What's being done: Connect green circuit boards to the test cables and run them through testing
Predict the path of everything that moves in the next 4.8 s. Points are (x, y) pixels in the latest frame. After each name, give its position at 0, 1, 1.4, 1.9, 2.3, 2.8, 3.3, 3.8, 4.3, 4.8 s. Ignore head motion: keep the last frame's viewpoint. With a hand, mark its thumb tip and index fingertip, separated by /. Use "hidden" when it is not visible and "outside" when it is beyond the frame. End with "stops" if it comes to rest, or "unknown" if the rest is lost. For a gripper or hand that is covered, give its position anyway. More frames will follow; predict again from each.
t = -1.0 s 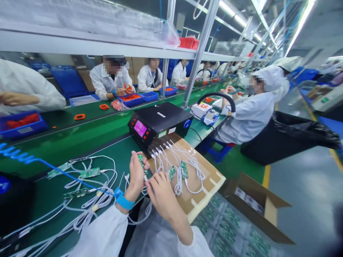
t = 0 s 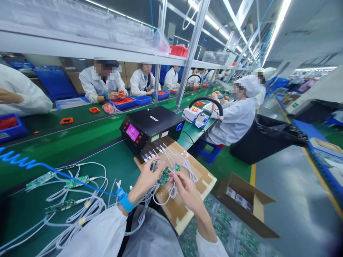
green circuit board stack: (154, 166) (166, 169) (158, 163) (159, 163) (149, 161) (161, 174) (166, 165) (181, 166) (176, 161) (181, 174)
white test cable: (161, 196) (162, 201) (158, 198) (164, 183) (161, 182) hidden hidden hidden hidden hidden
white test cable: (190, 170) (190, 170) (190, 170) (190, 170) (190, 170) (190, 170) (190, 170) (194, 180) (185, 168) hidden
left hand: (166, 163)/(161, 159) (174, 163)/(172, 172) (163, 154)/(165, 161) (153, 151)/(159, 155) (138, 146)/(147, 150) (165, 156)/(162, 159) (174, 161)/(170, 164) (189, 159)/(187, 168) (179, 152)/(179, 159) (180, 154)/(181, 161)
right hand: (173, 174)/(169, 178) (175, 172)/(171, 179) (174, 181)/(169, 188) (161, 187)/(160, 196) (159, 196)/(160, 207) (198, 186)/(182, 165) (182, 165)/(181, 172) (190, 162)/(188, 171) (182, 176)/(182, 184) (181, 194)/(183, 173)

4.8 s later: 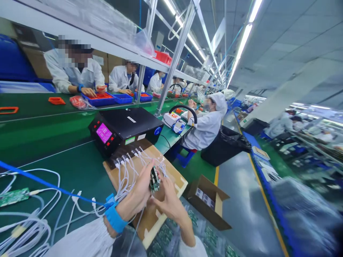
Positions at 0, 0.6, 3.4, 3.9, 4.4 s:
green circuit board stack: (154, 180) (149, 179) outside outside outside
left hand: (155, 158)/(156, 166) (158, 179)/(153, 169) unknown
right hand: (153, 202)/(157, 178) (157, 189)/(153, 181) outside unknown

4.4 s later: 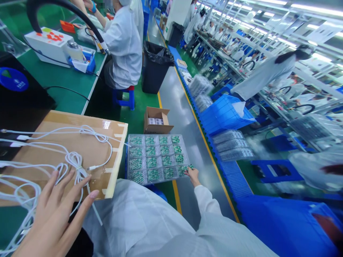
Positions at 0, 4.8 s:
right hand: (187, 164)/(187, 166) outside

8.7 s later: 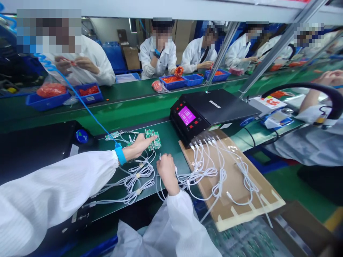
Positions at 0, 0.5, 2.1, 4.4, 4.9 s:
white test cable: (180, 181) (162, 182) (161, 179) (161, 180) (156, 181)
left hand: (158, 136)/(147, 137) (159, 136)/(149, 136) (164, 136)/(158, 137) (165, 139)/(151, 136) unknown
right hand: (162, 160)/(162, 159) (162, 156)/(160, 155) (162, 151)/(160, 151) (160, 156)/(163, 154) (171, 160)/(171, 153)

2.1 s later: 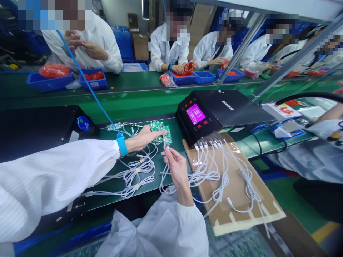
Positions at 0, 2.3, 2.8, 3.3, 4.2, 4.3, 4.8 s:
bunch of green circuit boards: (160, 132) (161, 135) (162, 136) (164, 137) (165, 138) stops
left hand: (170, 132)/(163, 133) (171, 136)/(156, 131) unknown
right hand: (166, 148)/(163, 148) (164, 153)/(166, 152) (175, 159)/(175, 151) (178, 145)/(176, 142) (177, 143)/(174, 141) stops

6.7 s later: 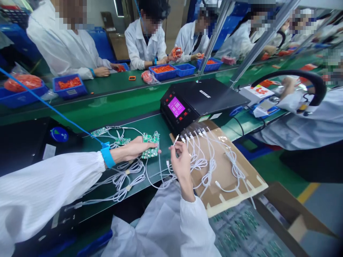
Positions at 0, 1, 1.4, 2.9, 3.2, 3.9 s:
bunch of green circuit boards: (150, 145) (159, 159) (158, 157) hidden (149, 135) (150, 135)
left hand: (162, 148)/(152, 146) (168, 166)/(165, 159) (169, 163)/(165, 159) unknown
right hand: (173, 146)/(174, 143) (170, 152)/(170, 153) (171, 153)/(171, 154) (160, 150)/(155, 152) stops

